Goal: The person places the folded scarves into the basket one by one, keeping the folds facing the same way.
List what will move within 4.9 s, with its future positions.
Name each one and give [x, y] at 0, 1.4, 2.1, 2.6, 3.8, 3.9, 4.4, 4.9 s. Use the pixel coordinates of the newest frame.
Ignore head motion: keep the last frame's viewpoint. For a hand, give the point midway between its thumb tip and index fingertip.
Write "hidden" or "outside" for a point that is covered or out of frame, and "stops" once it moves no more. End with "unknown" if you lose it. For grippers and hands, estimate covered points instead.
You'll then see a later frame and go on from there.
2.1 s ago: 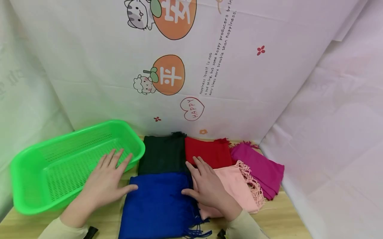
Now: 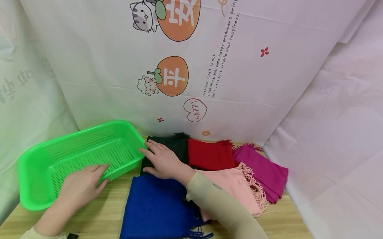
left hand: [113, 173] [111, 178] [107, 181] [106, 182] [106, 179] [106, 179] [104, 179] [100, 181]
right hand: [145, 160] [138, 161] [137, 162] [137, 162] [137, 166] [137, 167] [136, 168] [133, 172]

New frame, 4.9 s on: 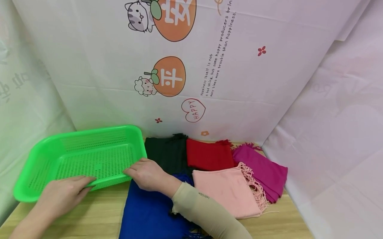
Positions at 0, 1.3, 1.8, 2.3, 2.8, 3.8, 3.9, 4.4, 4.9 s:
left hand: [97, 183] [80, 186] [77, 187] [75, 189] [74, 190] [81, 189] [82, 189] [101, 186] [117, 184]
right hand: [131, 173] [119, 182] [116, 185] [114, 187] [113, 189] [115, 191] [116, 191] [125, 188] [140, 186]

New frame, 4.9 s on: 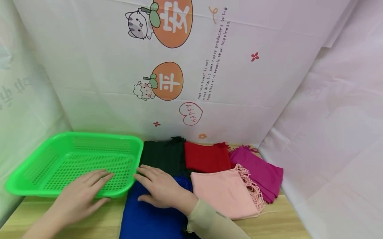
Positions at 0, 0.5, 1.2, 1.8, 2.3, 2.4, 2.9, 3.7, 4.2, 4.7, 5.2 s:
left hand: [117, 186] [129, 189] [139, 192] [149, 194] [157, 201] [158, 204] [157, 208] [151, 213] [146, 211] [143, 210] [141, 209]
right hand: [139, 187] [151, 187] [167, 186] [171, 187] [176, 186] [176, 186] [178, 187] [180, 187] [180, 188] [180, 190] [180, 192]

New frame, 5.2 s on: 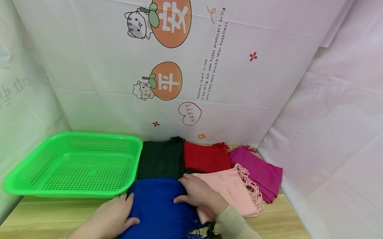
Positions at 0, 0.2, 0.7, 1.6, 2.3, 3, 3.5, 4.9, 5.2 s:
left hand: [140, 209] [139, 208] [138, 213] [139, 208] [136, 212] [137, 214] [138, 210] [145, 205] [147, 204]

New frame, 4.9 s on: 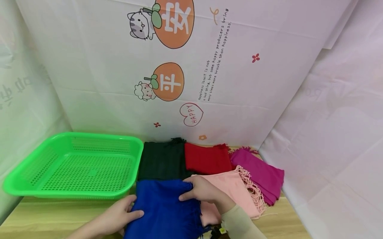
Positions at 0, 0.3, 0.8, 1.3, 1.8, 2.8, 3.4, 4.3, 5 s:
folded blue scarf: [165, 211] [166, 211] [168, 210] [168, 208] [166, 205] [161, 198] [155, 191] [146, 180] [137, 171]
left hand: [146, 206] [148, 205] [152, 206] [154, 203] [153, 199] [145, 189] [138, 183] [129, 172] [119, 163]
right hand: [182, 195] [182, 194] [184, 193] [185, 192] [185, 188] [181, 182] [176, 175] [169, 164] [160, 154]

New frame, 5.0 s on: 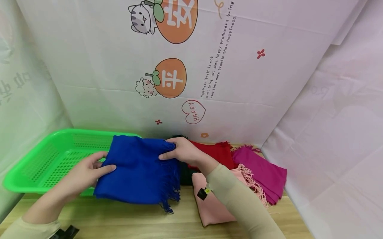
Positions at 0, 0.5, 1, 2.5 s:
folded blue scarf: [138, 170] [130, 164] [121, 160] [95, 158]
left hand: [120, 161] [112, 157] [102, 154] [78, 150]
right hand: [162, 153] [154, 146] [149, 139] [126, 137]

